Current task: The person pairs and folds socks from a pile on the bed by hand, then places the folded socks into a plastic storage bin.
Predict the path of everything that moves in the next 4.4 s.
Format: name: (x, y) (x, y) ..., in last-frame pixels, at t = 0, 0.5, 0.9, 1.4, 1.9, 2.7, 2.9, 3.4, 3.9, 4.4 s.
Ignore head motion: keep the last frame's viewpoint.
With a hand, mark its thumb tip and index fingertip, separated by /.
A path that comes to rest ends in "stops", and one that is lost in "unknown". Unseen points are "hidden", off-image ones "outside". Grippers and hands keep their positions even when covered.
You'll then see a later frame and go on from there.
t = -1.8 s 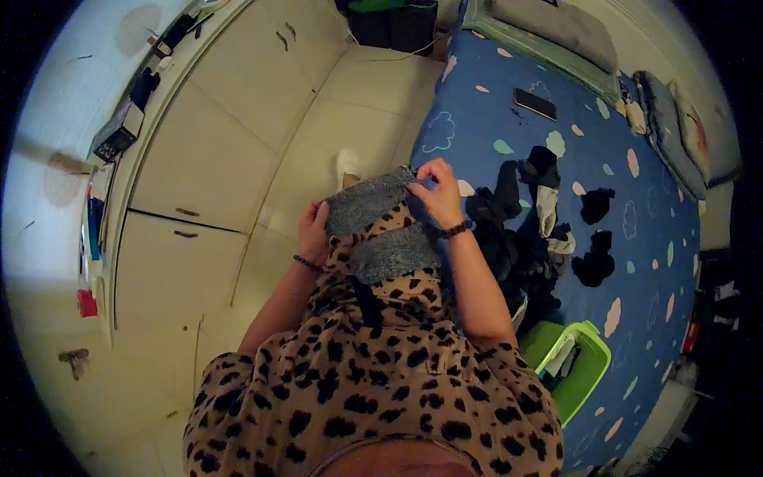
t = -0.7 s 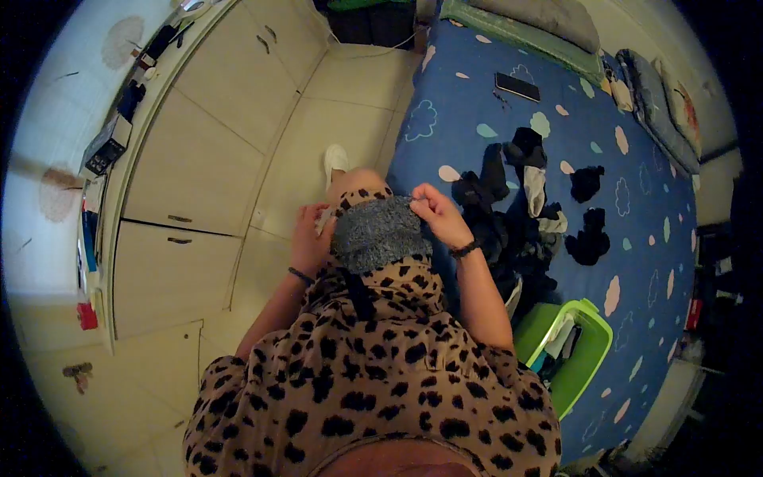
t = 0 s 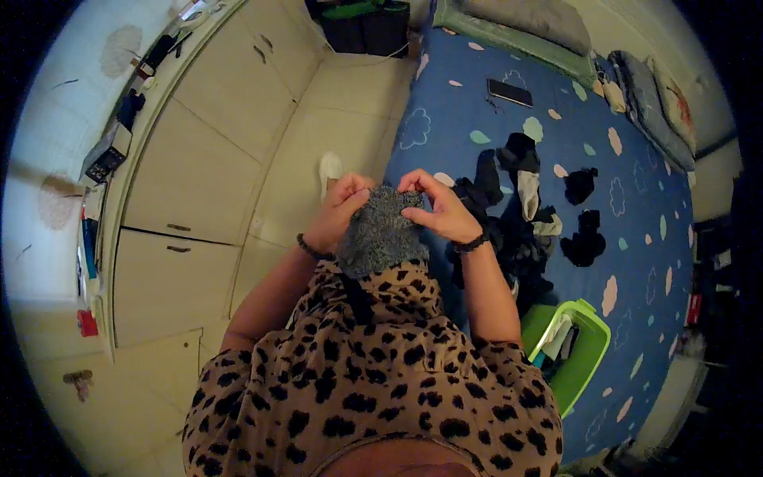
gray marled knit sock: (381, 217) (391, 210) (383, 197) (390, 205) (402, 226) (404, 224) (412, 226) (401, 230) (396, 237) (383, 213)
left hand: (370, 192)/(366, 195) (380, 194)/(379, 184) (371, 184)/(369, 177) (364, 199)/(366, 188) (374, 242)/(389, 241) (386, 275)/(386, 267) (387, 279)/(386, 268) (377, 243)/(371, 227) (377, 225)/(376, 223) (335, 186)/(352, 191)
right hand: (404, 212)/(400, 192) (413, 185)/(418, 168) (400, 192)/(401, 179) (397, 204)/(405, 188) (414, 227)/(407, 215) (421, 222)/(403, 204) (420, 226)/(415, 215) (425, 223)/(439, 221) (412, 233)/(421, 218) (409, 210)/(400, 205)

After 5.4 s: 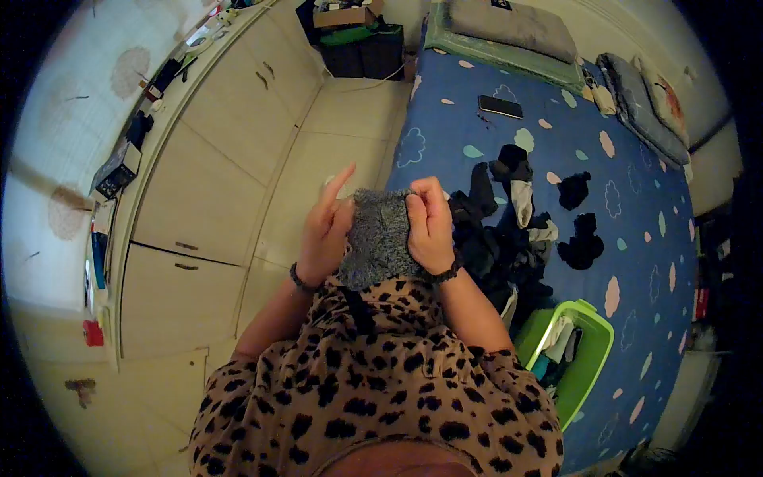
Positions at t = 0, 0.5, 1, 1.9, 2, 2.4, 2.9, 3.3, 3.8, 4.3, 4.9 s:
gray marled knit sock: (381, 223) (373, 226) (363, 210) (404, 227) (404, 230) (393, 246) (392, 255) (385, 256) (382, 252) (375, 236) (370, 246)
gray marled knit sock: (372, 267) (372, 267) (372, 267) (383, 257) (383, 259) (384, 261) (388, 263) (382, 263) (381, 258) (373, 242) (368, 251)
left hand: (352, 206)/(350, 169) (371, 195)/(368, 197) (332, 162)/(341, 167) (384, 235)/(401, 217) (379, 234)/(392, 221) (356, 242)/(356, 243) (356, 270)/(357, 265) (343, 257)/(340, 254) (352, 269)/(341, 266) (349, 282)/(348, 259) (348, 275)/(334, 271)
right hand: (411, 196)/(411, 195) (379, 223)/(375, 208) (399, 210)/(403, 207) (428, 214)/(418, 194) (426, 217)/(423, 198) (426, 232)/(429, 219) (430, 239)/(427, 239) (425, 233)/(423, 235) (411, 230)/(415, 216) (398, 205)/(399, 184) (403, 212)/(402, 203)

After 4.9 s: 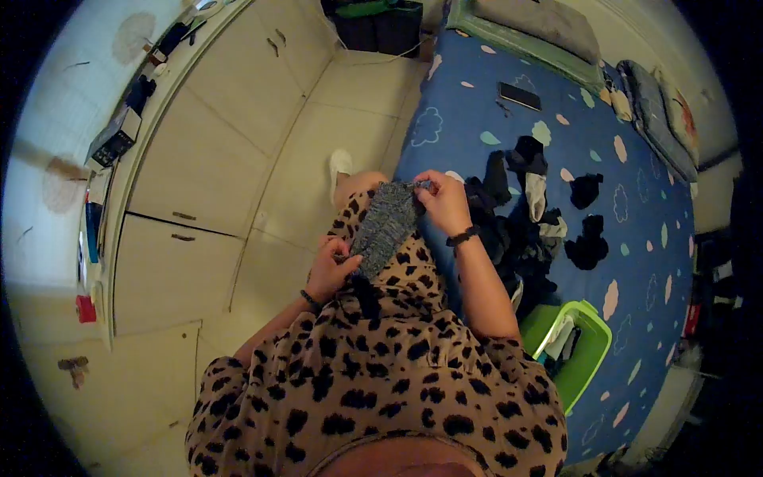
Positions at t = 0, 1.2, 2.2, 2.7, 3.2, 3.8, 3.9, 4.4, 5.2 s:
gray marled knit sock: (384, 227) (386, 227) (399, 222) (407, 221) (409, 212) (401, 214) (402, 213) (408, 200) (437, 201)
gray marled knit sock: (384, 233) (383, 233) (398, 225) (405, 222) (407, 213) (399, 218) (401, 216) (407, 202) (435, 203)
left hand: (358, 256)/(343, 251) (356, 281)/(368, 264) (377, 249)/(377, 236) (371, 255)/(382, 247) (384, 227)/(387, 221) (380, 233)/(389, 221) (383, 226)/(391, 213) (397, 208)/(399, 196) (435, 210)/(443, 210)
right hand: (421, 194)/(420, 184) (414, 202)/(411, 195) (377, 267)/(391, 251) (393, 252)/(396, 249) (394, 239)/(400, 227) (400, 233)/(403, 229) (397, 236)/(406, 224) (413, 221)/(419, 204) (435, 232)/(450, 216)

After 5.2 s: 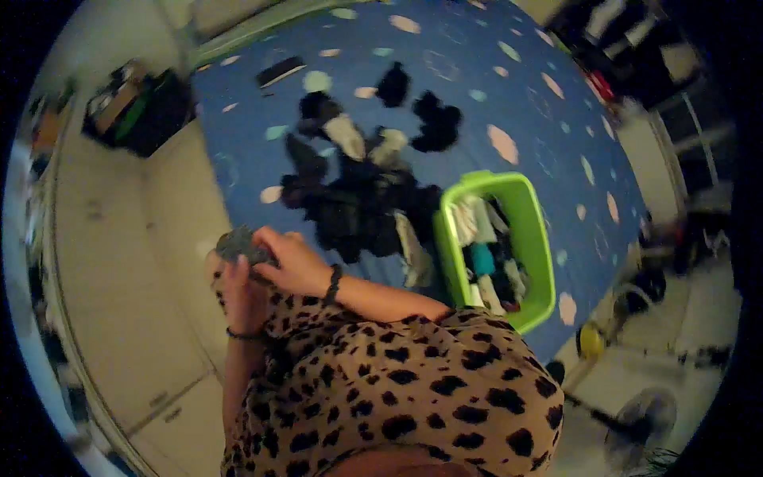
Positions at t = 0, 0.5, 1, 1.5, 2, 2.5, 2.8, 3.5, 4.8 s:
gray marled knit sock: (241, 247) (360, 269) (497, 218) (499, 205) (500, 206) (497, 204) (498, 213) stops
gray marled knit sock: (241, 249) (358, 271) (496, 220) (499, 206) (500, 207) (497, 206) (498, 215) stops
dark gray sock: (337, 217) (337, 217) (337, 217) (337, 217) (337, 217) (338, 215) (327, 218) (270, 246) (258, 332)
black sock: hidden hidden hidden hidden hidden (347, 238) (342, 242) (280, 264) (254, 286)
left hand: (243, 257)/(252, 248) (357, 283)/(365, 266) (360, 279)/(358, 272) (339, 259)/(346, 259) (333, 257)/(343, 258) (333, 236)/(327, 217) (306, 211)/(304, 204) (224, 245)/(236, 229) (216, 325)/(211, 318)
right hand: (261, 271)/(260, 247) (363, 293)/(379, 275) (493, 220)/(504, 220) (499, 217)/(510, 209) (511, 208)/(513, 202) (501, 209)/(511, 193) (433, 212)/(436, 195) (289, 239)/(281, 225) (280, 351)/(270, 341)

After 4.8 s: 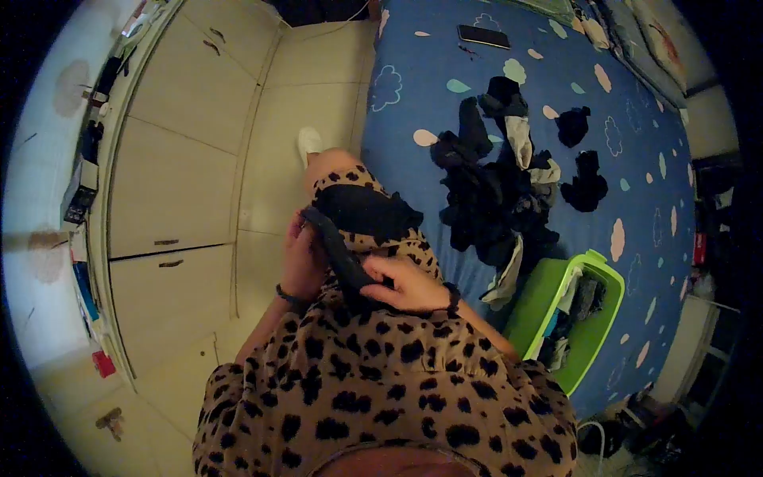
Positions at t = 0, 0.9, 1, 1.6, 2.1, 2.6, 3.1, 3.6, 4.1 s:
dark gray sock: (340, 254) (389, 273) (395, 272) (460, 296) stops
black sock: (367, 211) (367, 211) (378, 215) (384, 213) (387, 212) (382, 209) stops
dark gray sock: hidden hidden hidden (543, 244) (539, 236) (462, 229) (448, 249) (428, 237) (454, 232)
left hand: (318, 227)/(316, 217) (341, 234)/(344, 216) (362, 220)/(365, 199) (379, 213)/(390, 197) (374, 214)/(386, 198) (427, 227)/(449, 203) (407, 215)/(433, 199) (401, 197)/(430, 204) (400, 192)/(404, 194)
right hand: (367, 292)/(362, 277) (409, 261)/(405, 242) (418, 258)/(411, 242) (498, 249)/(509, 241) (530, 243)/(542, 236) (478, 233)/(492, 210) (525, 233)/(515, 211) (514, 220)/(503, 209) (473, 228)/(480, 223)

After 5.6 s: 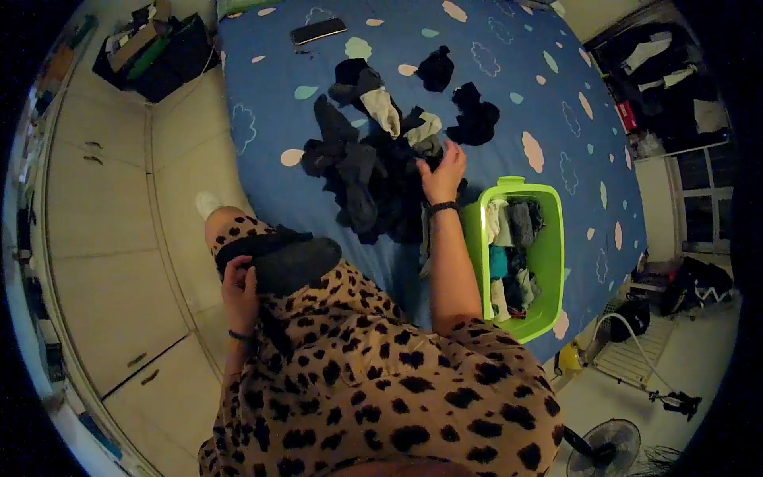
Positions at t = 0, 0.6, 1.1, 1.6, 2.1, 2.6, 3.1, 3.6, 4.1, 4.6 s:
dark gray sock: (296, 265) (285, 266) (207, 309) (207, 309) (207, 309) (207, 309) (207, 309) hidden hidden hidden
gray-green sock: (427, 150) (367, 142) (250, 217) (260, 233) (258, 249) (265, 274) (282, 272) (262, 271) (263, 267) (275, 261)
gray-green sock: hidden (395, 136) (283, 235) (293, 237) (288, 315) (292, 316) (288, 322) stops
left hand: (251, 269)/(247, 259) (242, 267)/(232, 246) (234, 213)/(237, 179) (198, 229)/(216, 195) (198, 251)/(206, 215) (224, 293)/(218, 271) (266, 301)/(261, 288) (226, 261)/(225, 257) (222, 263)/(228, 266) (232, 264)/(228, 264)
right hand: (432, 156)/(446, 146) (392, 139)/(378, 135) (304, 245)/(286, 228) (310, 243)/(297, 218) (325, 266)/(295, 242) (329, 278)/(319, 282) (321, 272)/(316, 259) (289, 285)/(270, 248) (289, 228)/(283, 222) (302, 226)/(304, 221)

